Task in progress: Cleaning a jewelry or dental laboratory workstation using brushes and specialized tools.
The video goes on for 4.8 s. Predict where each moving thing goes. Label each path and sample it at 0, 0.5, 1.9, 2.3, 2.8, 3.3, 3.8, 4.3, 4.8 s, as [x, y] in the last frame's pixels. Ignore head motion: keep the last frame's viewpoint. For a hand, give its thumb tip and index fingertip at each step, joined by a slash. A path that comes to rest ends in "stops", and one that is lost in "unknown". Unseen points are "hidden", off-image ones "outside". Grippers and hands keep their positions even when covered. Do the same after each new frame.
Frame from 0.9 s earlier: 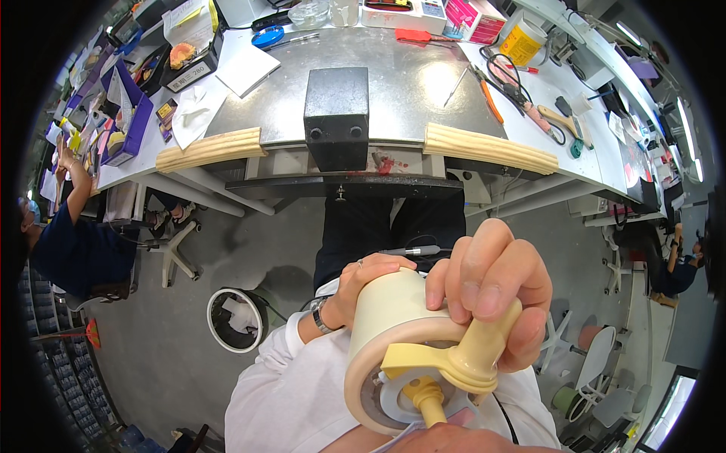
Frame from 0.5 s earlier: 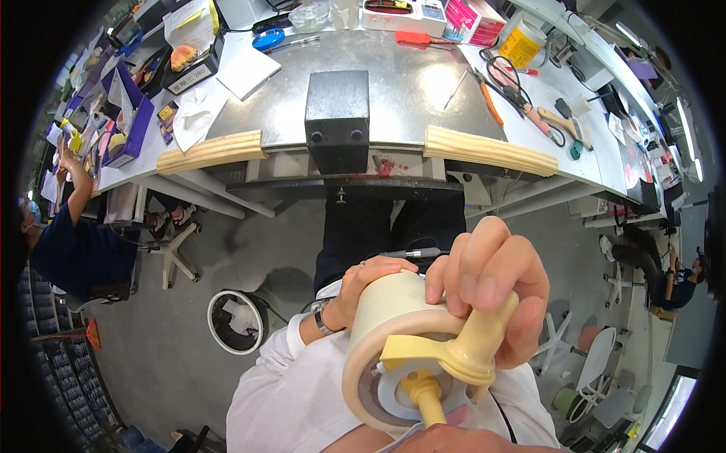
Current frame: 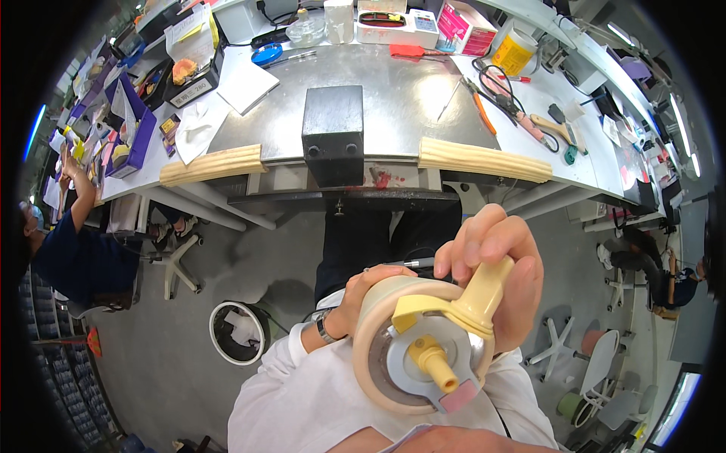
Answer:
cream tumbler with yellow handle and straw cap: [415, 337] [425, 319] [425, 308] [425, 308] [422, 307] [429, 294] [429, 282] [432, 265] [430, 250]
left hand: [409, 328]/[400, 273] [403, 330]/[402, 266] [410, 336]/[405, 261] [412, 336]/[406, 260] [411, 331]/[400, 260] [412, 327]/[406, 255] [411, 311]/[398, 248] [414, 301]/[399, 241] [406, 301]/[397, 236]
right hand: [539, 275]/[469, 254] [561, 350]/[539, 269] [481, 376]/[492, 286] [479, 361]/[507, 280] [465, 366]/[467, 318] [468, 329]/[479, 287] [474, 297]/[481, 275] [498, 270]/[519, 201] [453, 295]/[455, 273]

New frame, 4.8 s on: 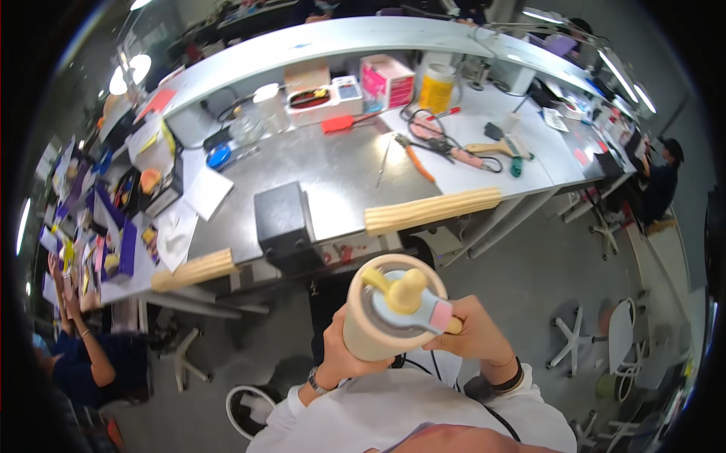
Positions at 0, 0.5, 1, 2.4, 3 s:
cream tumbler with yellow handle and straw cap: [389, 311] [454, 236] [526, 89] [489, 66] [475, 62]
left hand: [389, 356]/[364, 302] [295, 293]/[277, 276] [248, 207]/[235, 197] [236, 226]/[234, 219] [228, 227]/[223, 220]
right hand: [418, 346]/[417, 325] [495, 241]/[488, 267] [570, 93]/[565, 110] [510, 57]/[510, 66] [491, 106]/[487, 86]

